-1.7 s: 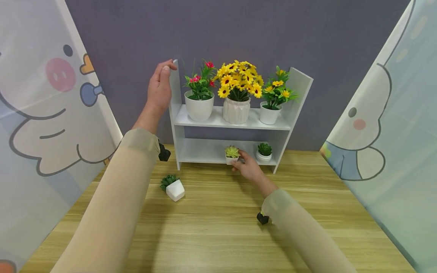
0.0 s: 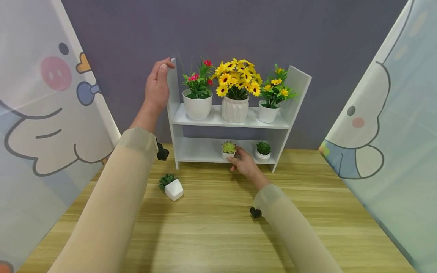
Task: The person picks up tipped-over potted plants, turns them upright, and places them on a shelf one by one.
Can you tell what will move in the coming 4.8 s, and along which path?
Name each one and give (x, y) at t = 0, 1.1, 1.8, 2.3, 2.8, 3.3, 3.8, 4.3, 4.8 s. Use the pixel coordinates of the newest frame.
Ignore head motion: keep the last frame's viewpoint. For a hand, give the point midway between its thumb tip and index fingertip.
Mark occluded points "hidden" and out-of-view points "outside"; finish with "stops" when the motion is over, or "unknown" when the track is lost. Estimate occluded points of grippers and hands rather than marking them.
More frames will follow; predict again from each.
right hand: (232, 152) (240, 169) (226, 189) (209, 190) (190, 192) (176, 193) (175, 193) (172, 187) (173, 190)

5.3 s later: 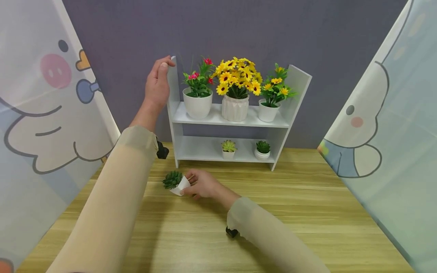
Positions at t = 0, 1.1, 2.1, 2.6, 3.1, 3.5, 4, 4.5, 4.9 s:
dark green succulent in angular white pot: (177, 183) (183, 184) (184, 184) (186, 183) (187, 184) (189, 176) (191, 161) (194, 153) (198, 150)
right hand: (179, 190) (186, 193) (187, 193) (187, 192) (188, 191) (191, 179) (195, 163) (197, 155) (201, 153)

